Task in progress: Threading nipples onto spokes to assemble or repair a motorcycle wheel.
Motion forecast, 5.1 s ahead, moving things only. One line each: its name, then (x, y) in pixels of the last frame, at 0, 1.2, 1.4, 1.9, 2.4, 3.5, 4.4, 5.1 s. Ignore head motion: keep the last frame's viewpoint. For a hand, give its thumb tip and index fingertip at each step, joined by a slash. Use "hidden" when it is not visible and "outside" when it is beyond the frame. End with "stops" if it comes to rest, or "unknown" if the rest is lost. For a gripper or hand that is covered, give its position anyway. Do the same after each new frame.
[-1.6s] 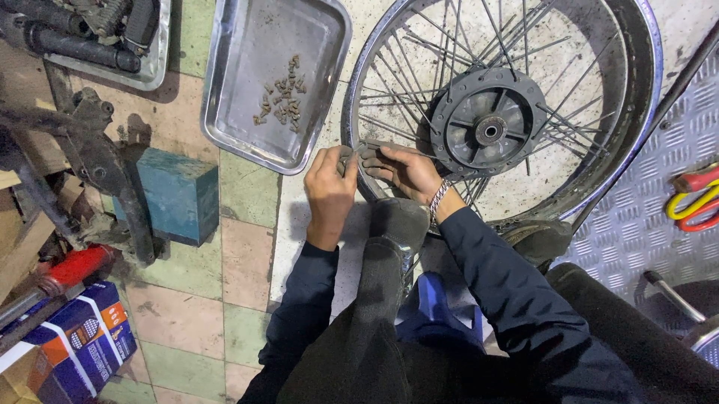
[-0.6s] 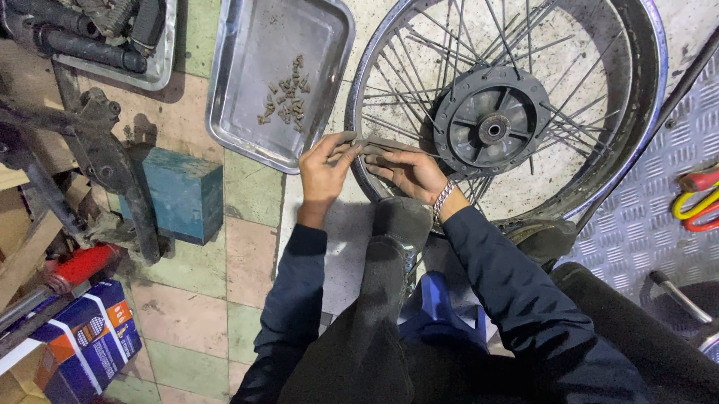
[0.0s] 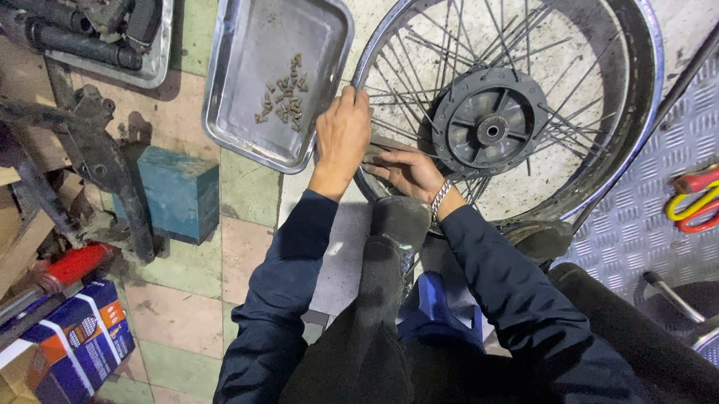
small metal spoke wrench: hidden (357, 157) (357, 159) (353, 152) (357, 156) hidden (351, 144) (356, 148)
left hand: (370, 103)/(362, 104) (357, 162)/(353, 164) (361, 166)/(354, 170) (357, 147)/(357, 149) (357, 167)/(352, 171) (370, 119)/(342, 85) (359, 148)/(340, 120) (363, 149)/(358, 142)
right hand: (384, 155)/(373, 139) (384, 163)/(375, 156) (385, 161)/(373, 149) (384, 159)/(367, 146) (388, 159)/(370, 146) (383, 160)/(369, 153) (382, 157)/(373, 137) (381, 153)/(371, 129)

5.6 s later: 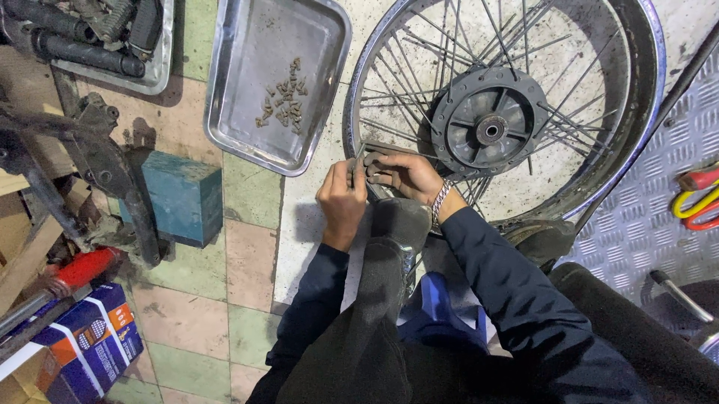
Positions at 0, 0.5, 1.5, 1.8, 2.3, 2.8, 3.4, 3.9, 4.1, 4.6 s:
small metal spoke wrench: (357, 158) hidden hidden hidden hidden (362, 159) (375, 146) (386, 135) (386, 135) (364, 140)
left hand: (356, 161)/(355, 165) (360, 121)/(359, 112) (355, 136)/(352, 133) (362, 117)/(363, 115) (364, 121)/(364, 123) (362, 170)/(356, 168) (373, 118)/(371, 114) (382, 132)/(377, 126) (327, 135)/(327, 131) (355, 157)/(354, 148)
right hand: (381, 161)/(371, 154) (391, 161)/(372, 148) (385, 157)/(371, 152) (388, 155)/(372, 149) (394, 153)/(378, 151) (391, 156)/(381, 154) (383, 164)/(375, 163) (383, 152)/(389, 145) (379, 143)/(382, 137) (354, 146)/(359, 136)

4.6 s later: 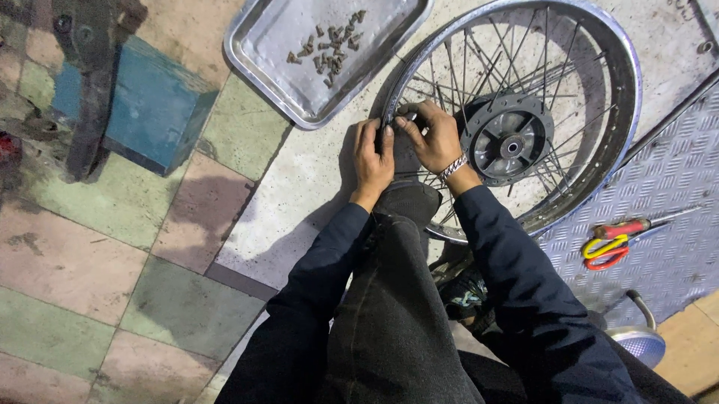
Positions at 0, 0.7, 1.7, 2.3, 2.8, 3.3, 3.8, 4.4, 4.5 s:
small metal spoke wrench: (409, 116) (409, 120) (424, 110) (417, 113) (411, 116) (412, 115) (401, 127) (410, 116) (405, 124)
left hand: (390, 129)/(386, 121) (389, 124)/(390, 119) (390, 124)/(393, 120) (392, 123)/(395, 119) (392, 124)/(397, 130) stops
right hand: (398, 118)/(402, 110) (401, 124)/(405, 115) (425, 105)/(423, 111) (413, 114)/(416, 110) (410, 113)/(412, 113) (409, 113)/(409, 110) (395, 132)/(402, 119) (408, 112)/(409, 109) (401, 124)/(404, 118)

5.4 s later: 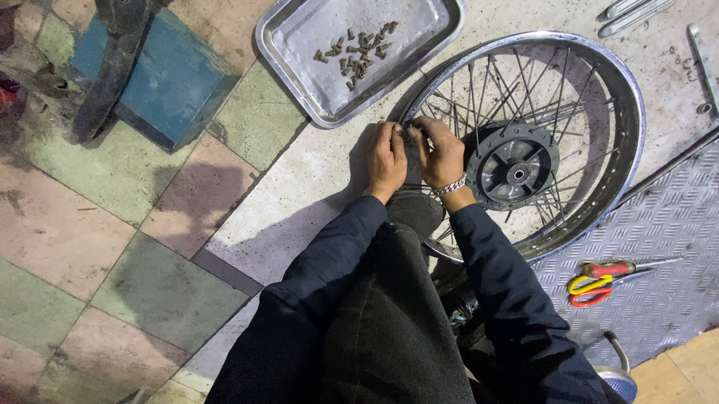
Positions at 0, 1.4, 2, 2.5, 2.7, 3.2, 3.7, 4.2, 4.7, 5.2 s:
small metal spoke wrench: (412, 128) (426, 117) (407, 136) (420, 122) (423, 121) (428, 116) (407, 139) (420, 122) stops
left hand: (398, 126)/(404, 132) (398, 126)/(404, 134) (398, 125)/(403, 138) (396, 126)/(402, 137) (398, 126)/(404, 137) (397, 126)/(404, 137) (394, 130)/(401, 139) (399, 138)/(400, 124) stops
right hand: (410, 127)/(412, 122) (437, 101)/(438, 109) (408, 142)/(408, 130) (421, 117)/(424, 119) (423, 107)/(432, 123) (421, 118)/(430, 127) (412, 142)/(405, 134) (421, 125)/(424, 119) (422, 125)/(423, 118) (415, 129)/(416, 118)

